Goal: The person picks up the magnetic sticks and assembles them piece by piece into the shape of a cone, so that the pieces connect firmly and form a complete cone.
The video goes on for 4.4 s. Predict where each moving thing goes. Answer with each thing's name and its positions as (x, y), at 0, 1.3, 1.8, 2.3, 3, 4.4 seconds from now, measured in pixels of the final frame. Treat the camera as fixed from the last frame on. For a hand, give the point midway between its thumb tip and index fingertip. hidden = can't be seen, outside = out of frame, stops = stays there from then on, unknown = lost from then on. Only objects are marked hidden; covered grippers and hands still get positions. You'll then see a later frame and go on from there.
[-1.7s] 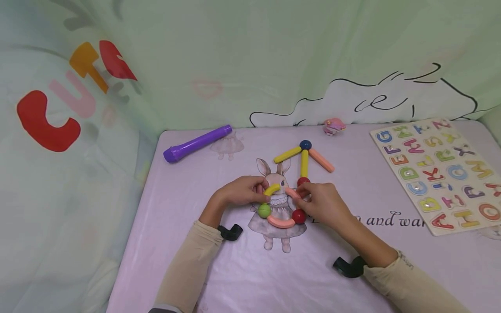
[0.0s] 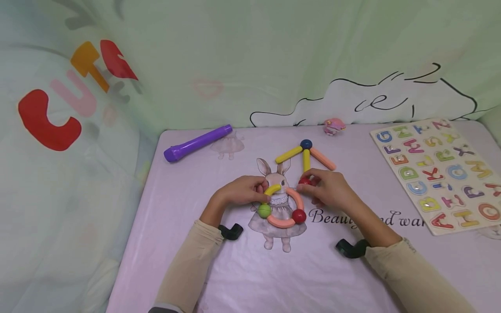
red magnetic ball: (305, 182) (288, 171) (287, 173) (286, 182) (284, 185) (282, 185)
right hand: (311, 186) (293, 173) (294, 175) (293, 182) (299, 185) (305, 194)

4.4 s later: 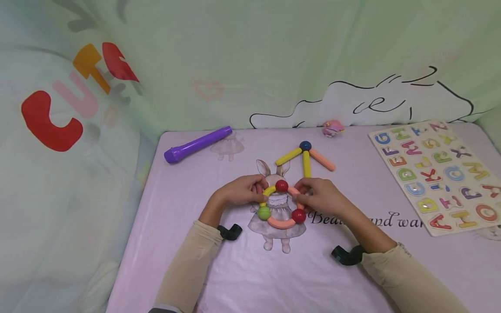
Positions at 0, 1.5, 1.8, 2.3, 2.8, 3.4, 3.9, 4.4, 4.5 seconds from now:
red magnetic ball: (282, 186) (270, 192) stops
right hand: (304, 195) (300, 194) (306, 201) (305, 194) (306, 192) (320, 164) (321, 148) stops

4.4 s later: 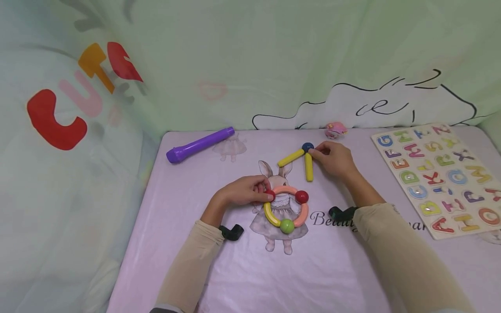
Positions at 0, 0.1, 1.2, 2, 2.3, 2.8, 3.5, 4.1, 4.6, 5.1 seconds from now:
straight peach magnetic stick: (322, 157) (322, 157) (324, 157) (340, 153) (341, 158) (323, 181) (312, 189) (309, 181) (307, 183) (310, 188)
right hand: (324, 153) (324, 153) (326, 155) (338, 151) (340, 156) (321, 170) (313, 178) (313, 185) (313, 187) (313, 196)

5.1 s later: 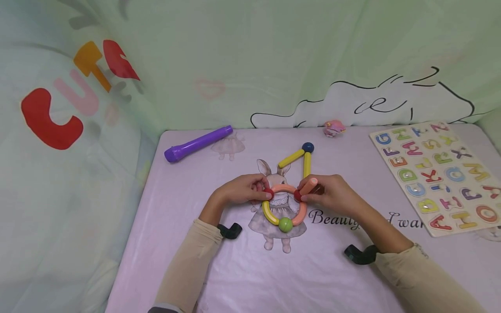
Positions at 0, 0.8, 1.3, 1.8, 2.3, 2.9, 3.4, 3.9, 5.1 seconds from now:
straight peach magnetic stick: (308, 187) (308, 187) (308, 187) (309, 187) (308, 187) (308, 187) (308, 187) (308, 188) (315, 194)
straight yellow magnetic stick: (307, 165) (307, 165) (307, 165) (307, 168) (309, 167) (311, 168) (316, 171) (315, 166) (288, 179)
right hand: (312, 194) (316, 191) (319, 159) (320, 155) (319, 155) (322, 157) (324, 157) (325, 152) (302, 174)

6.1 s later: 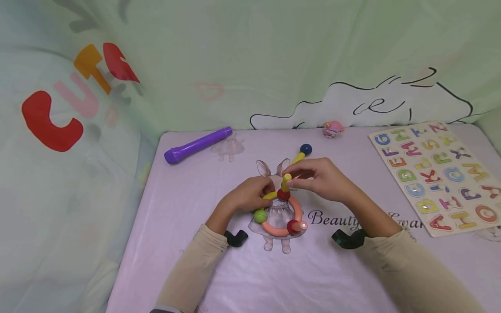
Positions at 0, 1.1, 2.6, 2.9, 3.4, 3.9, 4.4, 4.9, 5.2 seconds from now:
ring of curved magnetic sticks and balls: (279, 214) (270, 206) stops
red magnetic ball: (283, 195) (287, 200) (288, 211) stops
straight peach magnetic stick: (299, 226) (263, 220) (251, 202) stops
straight yellow magnetic stick: (285, 184) (292, 195) (293, 207) stops
straight yellow magnetic stick: (297, 159) (297, 159) (295, 167) (303, 169) (317, 163) (318, 166) (322, 173) stops
blue magnetic ball: (306, 150) (306, 150) (306, 150) (306, 151) (308, 153) (308, 155) (309, 156) stops
left hand: (284, 197) (274, 190) (274, 186) stops
right hand: (297, 180) (298, 201) (305, 161) (311, 165) (319, 164) (325, 162) (327, 162) (325, 161) (328, 164)

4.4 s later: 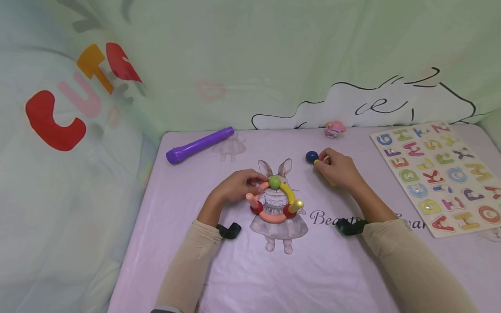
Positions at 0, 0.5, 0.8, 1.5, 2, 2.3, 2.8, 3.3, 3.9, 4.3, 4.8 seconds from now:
straight yellow magnetic stick: (325, 173) (326, 174) (327, 175) (334, 177) (337, 175) (336, 172) (320, 166) (299, 167) (282, 178) stops
right hand: (329, 162) (327, 162) (330, 164) (333, 163) (335, 160) (337, 155) (325, 150) (307, 159) (291, 177) (292, 180) (297, 182)

